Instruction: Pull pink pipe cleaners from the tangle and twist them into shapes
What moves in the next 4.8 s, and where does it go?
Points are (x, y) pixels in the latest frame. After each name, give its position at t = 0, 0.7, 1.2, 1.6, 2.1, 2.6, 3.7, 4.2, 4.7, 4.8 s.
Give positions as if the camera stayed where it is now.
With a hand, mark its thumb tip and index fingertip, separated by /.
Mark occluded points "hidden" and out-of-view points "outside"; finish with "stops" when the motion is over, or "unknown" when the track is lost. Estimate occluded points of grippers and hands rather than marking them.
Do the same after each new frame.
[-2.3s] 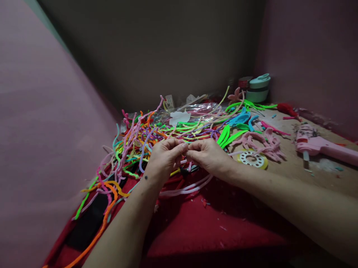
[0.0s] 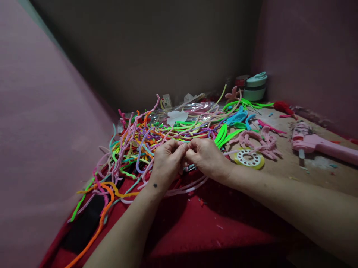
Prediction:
pink pipe cleaner: (187, 150) (184, 156) (181, 154) (181, 153) (182, 153) (184, 151) (188, 138) (186, 142) stops
left hand: (190, 146)/(187, 151) (184, 144)/(184, 149) (185, 143)/(182, 148) (182, 146)/(181, 151) (182, 148)/(179, 155) (185, 146)/(182, 153) (195, 151)/(195, 153) (185, 144)/(185, 143) (187, 145)/(186, 146) (187, 145)/(186, 147)
right hand: (188, 151)/(187, 160) (183, 154)/(187, 162) (181, 155)/(187, 163) (181, 156)/(189, 163) (180, 159)/(189, 164) (181, 158)/(189, 163) (183, 142)/(187, 146) (184, 148)/(192, 151) (185, 152)/(190, 153) (185, 152)/(189, 153)

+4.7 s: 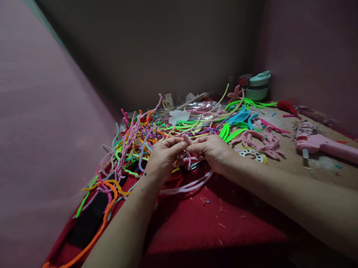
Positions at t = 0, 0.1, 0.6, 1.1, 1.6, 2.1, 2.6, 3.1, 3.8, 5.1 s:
pink pipe cleaner: (187, 142) (187, 142) (186, 147) (186, 153) (186, 149) (185, 151) (187, 150) (188, 152) (186, 152) (193, 138)
left hand: (189, 144)/(188, 145) (189, 143)/(188, 145) (190, 153)/(187, 155) (189, 156)/(186, 153) (190, 155)/(189, 152) (187, 156)/(188, 153) (189, 142)/(187, 150) (191, 147)/(189, 151) (186, 142)/(183, 150) (196, 148)/(192, 157)
right hand: (187, 150)/(193, 151) (187, 150)/(192, 151) (189, 152)/(191, 155) (186, 158)/(190, 157) (187, 156)/(190, 156) (186, 157)/(191, 156) (185, 154)/(194, 154) (188, 157)/(196, 155) (188, 153)/(193, 157) (187, 142)/(194, 148)

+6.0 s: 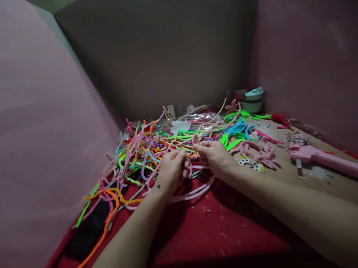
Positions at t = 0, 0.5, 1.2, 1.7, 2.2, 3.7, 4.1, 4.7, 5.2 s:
pink pipe cleaner: (196, 142) (186, 150) (188, 156) (186, 154) (189, 148) (191, 153) (190, 153) (192, 154) (191, 158)
left hand: (190, 151)/(190, 158) (187, 148)/(186, 150) (189, 153)/(191, 154) (177, 142)/(179, 146) (194, 154)/(188, 151) (196, 157)/(191, 165) (194, 159)/(186, 167) (195, 160)/(187, 167) (191, 165)/(183, 169)
right hand: (191, 147)/(201, 153) (188, 157)/(196, 163) (192, 162)/(199, 166) (187, 161)/(198, 167) (189, 155)/(191, 158) (190, 151)/(194, 151) (188, 158)/(188, 152) (190, 161)/(190, 152) (189, 164)/(187, 154)

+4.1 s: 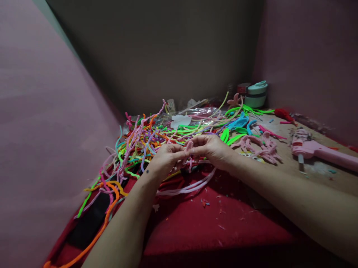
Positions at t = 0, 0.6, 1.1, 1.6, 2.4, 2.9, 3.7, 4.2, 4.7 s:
pink pipe cleaner: (190, 147) (191, 148) (190, 151) (189, 152) (187, 151) (188, 152) (169, 130) (246, 134) (249, 141)
left hand: (193, 153)/(185, 161) (194, 154)/(186, 161) (190, 159)/(182, 163) (193, 155)/(183, 160) (188, 147)/(187, 160) (193, 152)/(187, 160) (177, 137)/(177, 139) (246, 137)/(245, 140) (237, 125)/(234, 130)
right hand: (187, 152)/(187, 146) (189, 155)/(190, 146) (188, 158)/(187, 148) (187, 147)/(189, 150) (189, 148)/(192, 149) (187, 150)/(188, 150) (192, 141)/(189, 150) (183, 166)/(177, 164) (185, 161)/(183, 163)

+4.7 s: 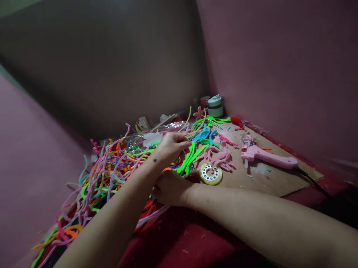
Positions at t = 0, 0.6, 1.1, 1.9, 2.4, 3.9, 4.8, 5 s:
pink pipe cleaner: hidden hidden (124, 192) (122, 179) (161, 158) (142, 167) (133, 169) (131, 168)
left hand: (192, 144)/(191, 150) (133, 184)/(136, 185) (127, 187)/(126, 190) (122, 183)/(123, 187) (132, 185)/(133, 183) (143, 169)/(147, 166) (139, 169)/(140, 175) (136, 168)/(138, 176)
right hand: (150, 188)/(151, 189) (154, 168)/(162, 177) (145, 197)/(151, 203) (144, 210)/(146, 212) (158, 156)/(155, 160) (148, 169)/(150, 177) (143, 179)/(143, 184) (142, 180)/(143, 185)

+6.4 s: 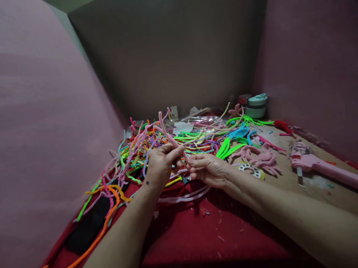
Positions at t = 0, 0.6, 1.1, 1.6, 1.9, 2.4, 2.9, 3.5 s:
pink pipe cleaner: (176, 144) (175, 147) (182, 150) (185, 152) (187, 153) (189, 154) stops
left hand: (185, 149)/(183, 155) (183, 146)/(180, 153) (189, 151)/(184, 156) (191, 153)/(186, 162) (189, 157)/(191, 157) (185, 161)/(183, 166) (187, 156)/(184, 157) (188, 160)/(183, 167)
right hand: (186, 163)/(188, 162) (184, 164)/(186, 168) (186, 161)/(189, 166) (187, 159)/(190, 164) (190, 161)/(193, 165) (189, 166)/(196, 173) (190, 159)/(192, 166) (189, 165)/(191, 173)

